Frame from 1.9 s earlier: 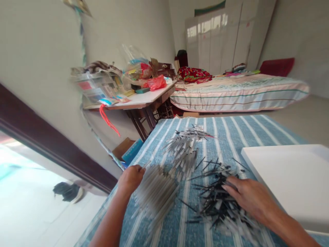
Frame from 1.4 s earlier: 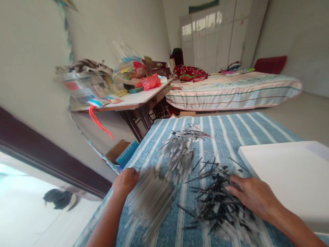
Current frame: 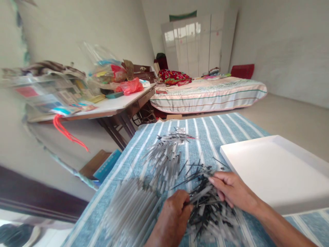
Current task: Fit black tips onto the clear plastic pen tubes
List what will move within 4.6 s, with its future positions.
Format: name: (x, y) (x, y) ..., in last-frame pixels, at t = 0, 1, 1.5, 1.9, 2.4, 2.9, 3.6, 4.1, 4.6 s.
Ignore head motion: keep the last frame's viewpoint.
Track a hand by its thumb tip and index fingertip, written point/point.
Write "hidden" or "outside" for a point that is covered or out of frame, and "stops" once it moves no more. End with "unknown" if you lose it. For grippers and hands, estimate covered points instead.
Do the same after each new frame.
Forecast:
clear plastic pen tube: (198, 195) (198, 201) (198, 200) (199, 200) (198, 198) (177, 203) (187, 181) (183, 192) (78, 180)
left hand: (189, 207)/(189, 212) (190, 211)/(188, 219) (189, 211)/(188, 219) (190, 211)/(189, 219) (189, 210)/(188, 218) (172, 212)/(171, 219) (192, 191)/(192, 189) (182, 187)/(184, 190) (87, 174)/(93, 176)
right hand: (210, 179)/(220, 193) (209, 192)/(211, 193) (209, 188)/(214, 195) (209, 192)/(209, 189) (211, 187)/(211, 184) (219, 171)/(223, 178) (196, 212)/(199, 216) (188, 218)/(193, 236) (191, 231)/(196, 237)

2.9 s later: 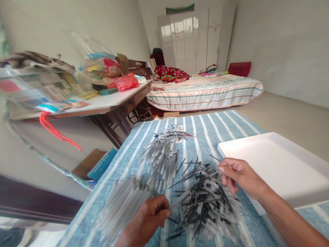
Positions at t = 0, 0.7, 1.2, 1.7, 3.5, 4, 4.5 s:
clear plastic pen tube: (175, 203) (185, 181) (181, 192) (64, 184) hidden hidden hidden
left hand: (170, 212)/(169, 219) (191, 191)/(190, 188) (180, 187)/(182, 190) (75, 177)/(83, 178) unknown
right hand: (218, 169)/(221, 176) (195, 212)/(197, 216) (186, 219)/(191, 236) (189, 232)/(195, 236) (209, 178)/(212, 183) (210, 177)/(212, 183) (214, 172)/(215, 178)

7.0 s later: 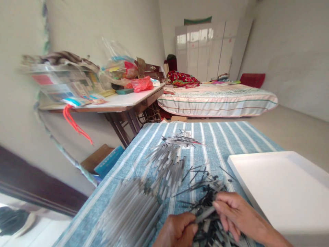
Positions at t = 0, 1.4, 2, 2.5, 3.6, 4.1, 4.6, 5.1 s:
clear plastic pen tube: (203, 215) (173, 193) (184, 202) (111, 180) hidden hidden hidden hidden
left hand: (196, 226)/(194, 242) (180, 197)/(181, 197) (185, 194)/(191, 200) (114, 184)/(118, 189) (171, 173)/(169, 174) unknown
right hand: (213, 205)/(218, 215) (218, 200)/(219, 205) (197, 244)/outside (200, 242)/outside (224, 193)/(226, 195) (225, 191)/(226, 194) (225, 192)/(226, 195) (217, 202)/(232, 223)

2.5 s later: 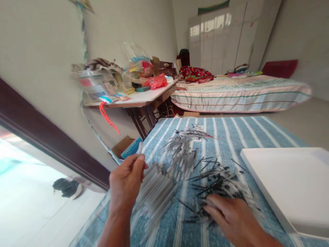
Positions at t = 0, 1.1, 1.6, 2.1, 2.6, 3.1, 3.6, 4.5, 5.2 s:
clear plastic pen tube: hidden hidden hidden hidden (220, 190) (216, 193) (216, 195) (218, 198) (218, 197)
left hand: (141, 158)/(144, 163) (184, 159)/(182, 160) unknown
right hand: (208, 210)/(212, 218) (233, 178)/(235, 181) (233, 177)/(234, 180) (233, 177)/(234, 180) (224, 181)/(236, 199) (221, 187)/(226, 195) (220, 192)/(220, 190) (220, 192)/(225, 198) (223, 187)/(229, 196)

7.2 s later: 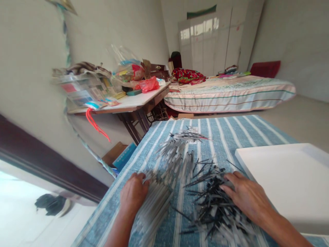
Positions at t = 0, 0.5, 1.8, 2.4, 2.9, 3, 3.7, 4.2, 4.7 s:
clear plastic pen tube: hidden hidden (210, 197) (210, 198) (210, 197) (211, 199) (211, 203) (210, 200) (170, 178)
left hand: (148, 180)/(147, 181) (189, 162)/(185, 159) (202, 204)/(205, 213) (203, 206)/(205, 213) (204, 205)/(205, 215) (204, 206)/(205, 215) (206, 210)/(204, 228) (207, 207)/(207, 225) (174, 182)/(175, 185)
right hand: (225, 183)/(224, 181) (224, 180)/(223, 182) (219, 191)/(221, 197) (218, 191)/(225, 200) (219, 190)/(224, 198) (218, 191)/(224, 199) (222, 194)/(223, 197) (220, 189)/(224, 198) (227, 176)/(229, 180)

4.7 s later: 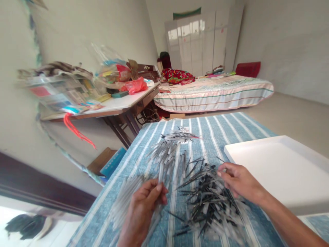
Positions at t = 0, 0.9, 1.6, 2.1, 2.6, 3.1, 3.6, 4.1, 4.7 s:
clear plastic pen tube: (160, 183) (185, 182) hidden hidden hidden hidden hidden hidden hidden
clear plastic pen tube: hidden hidden hidden hidden hidden (204, 191) (203, 198) stops
left hand: (165, 186)/(165, 189) (178, 172)/(181, 180) (142, 200)/(141, 205) (177, 170)/(176, 173) (185, 164)/(181, 161) (196, 202)/(200, 205) (198, 207)/(199, 214) stops
right hand: (217, 174)/(219, 177) (193, 219)/(199, 231) (213, 181)/(218, 184) (213, 177)/(216, 181) (215, 175)/(217, 179) (211, 174)/(222, 188) (211, 189)/(212, 190) (210, 188)/(218, 197) (210, 189)/(218, 198)

